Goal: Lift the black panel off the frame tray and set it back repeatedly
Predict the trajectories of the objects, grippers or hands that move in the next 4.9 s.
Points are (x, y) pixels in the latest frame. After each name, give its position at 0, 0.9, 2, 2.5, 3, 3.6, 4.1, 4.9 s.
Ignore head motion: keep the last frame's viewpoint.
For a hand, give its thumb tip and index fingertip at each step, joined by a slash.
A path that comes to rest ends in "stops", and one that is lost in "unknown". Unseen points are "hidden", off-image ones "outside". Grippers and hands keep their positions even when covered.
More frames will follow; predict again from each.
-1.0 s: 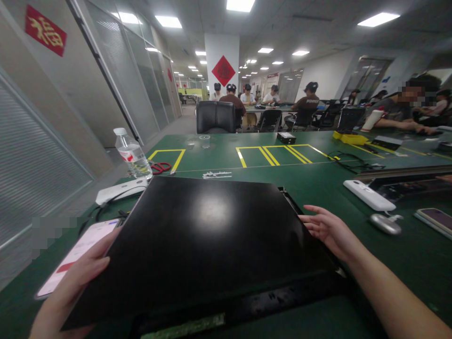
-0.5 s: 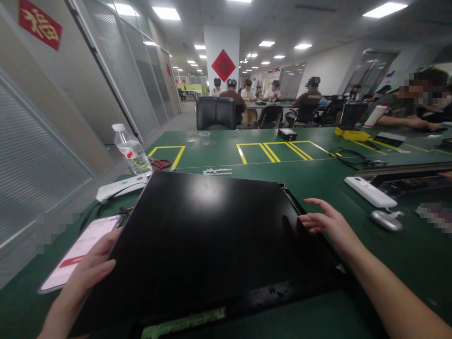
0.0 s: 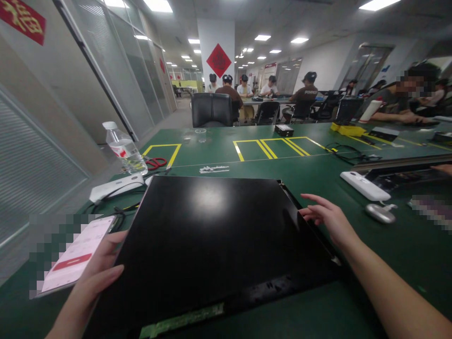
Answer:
flat black display panel: (209, 236) (215, 238) (224, 234) (223, 235) (224, 236) (226, 236) (225, 236) (229, 239)
left hand: (132, 258)/(128, 238) (137, 264)/(138, 241) (145, 268)/(148, 239) (146, 269)/(149, 240) (147, 269)/(150, 241) (154, 253)/(159, 235) (156, 249)/(158, 224) (164, 253)/(164, 238)
right hand: (307, 207)/(301, 197) (304, 206)/(302, 202) (302, 206)/(303, 206) (299, 208)/(301, 209) (298, 211)/(300, 213) stops

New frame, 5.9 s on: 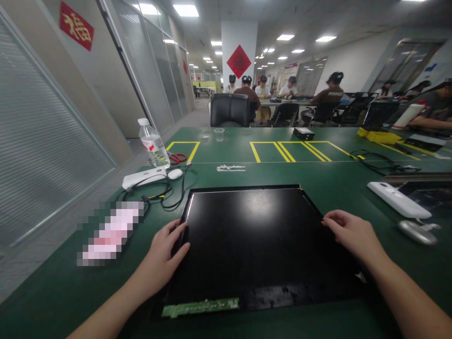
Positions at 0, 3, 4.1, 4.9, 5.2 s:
left hand: (185, 241)/(188, 225) (184, 240)/(176, 249) (182, 238)/(173, 247) (187, 233)/(172, 228) (187, 233)/(173, 225)
right hand: (325, 219)/(324, 223) (334, 220)/(332, 221) (333, 224)/(329, 224) stops

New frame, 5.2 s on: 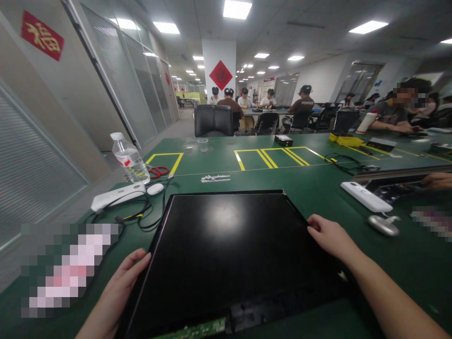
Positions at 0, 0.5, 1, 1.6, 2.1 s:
left hand: (161, 259)/(146, 251) (164, 261)/(157, 244) (158, 257)/(160, 244) (144, 255)/(156, 239) (152, 277)/(153, 240)

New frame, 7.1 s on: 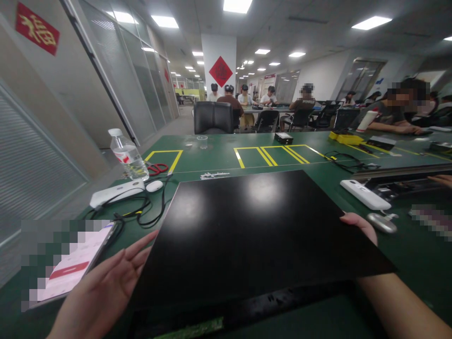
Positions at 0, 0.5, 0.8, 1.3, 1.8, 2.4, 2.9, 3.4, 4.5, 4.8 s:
flat black display panel: (249, 226) (222, 234) (209, 239) (211, 242) (211, 242) (213, 243) (217, 245) (222, 247) stops
right hand: (336, 218)/(314, 206) (311, 226)/(293, 211) (310, 220)/(301, 210) (310, 217)/(307, 211) (309, 218)/(309, 214) (309, 217)/(311, 214) (310, 218)/(311, 213) (311, 218)/(312, 215) (304, 225)/(302, 225) (303, 226)/(301, 227)

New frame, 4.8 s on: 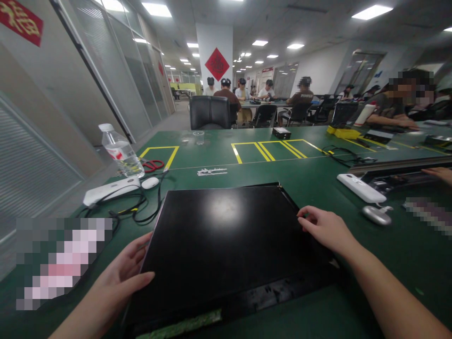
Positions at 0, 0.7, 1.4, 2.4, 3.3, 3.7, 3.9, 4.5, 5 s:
left hand: (156, 266)/(157, 232) (156, 253)/(158, 236) (156, 263)/(160, 243) (153, 312)/(178, 298) (150, 309)/(176, 306) (150, 307)/(176, 307) (149, 307)/(175, 308) (149, 310)/(177, 304) (148, 307)/(173, 296)

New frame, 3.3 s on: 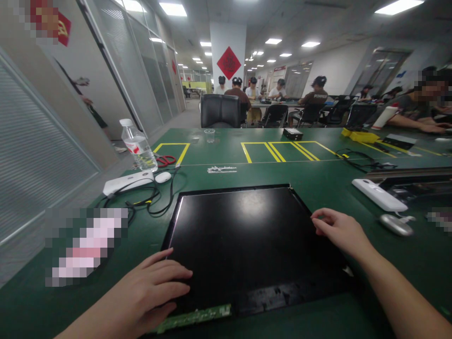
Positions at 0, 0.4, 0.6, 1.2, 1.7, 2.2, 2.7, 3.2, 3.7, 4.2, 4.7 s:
left hand: (167, 296)/(192, 295) (167, 294)/(192, 297) (167, 293)/(191, 297) (166, 296)/(193, 294) (166, 294)/(190, 286) (165, 250)/(161, 240) (161, 250)/(159, 254) (160, 247)/(163, 253) (163, 241)/(145, 258) (164, 242)/(152, 243) (169, 241)/(156, 235)
right hand: (314, 220)/(312, 222) (314, 220)/(312, 222) (314, 220)/(312, 222) (313, 219)/(312, 221) (315, 218)/(313, 222) (324, 216)/(321, 216) (319, 224)/(311, 217) stops

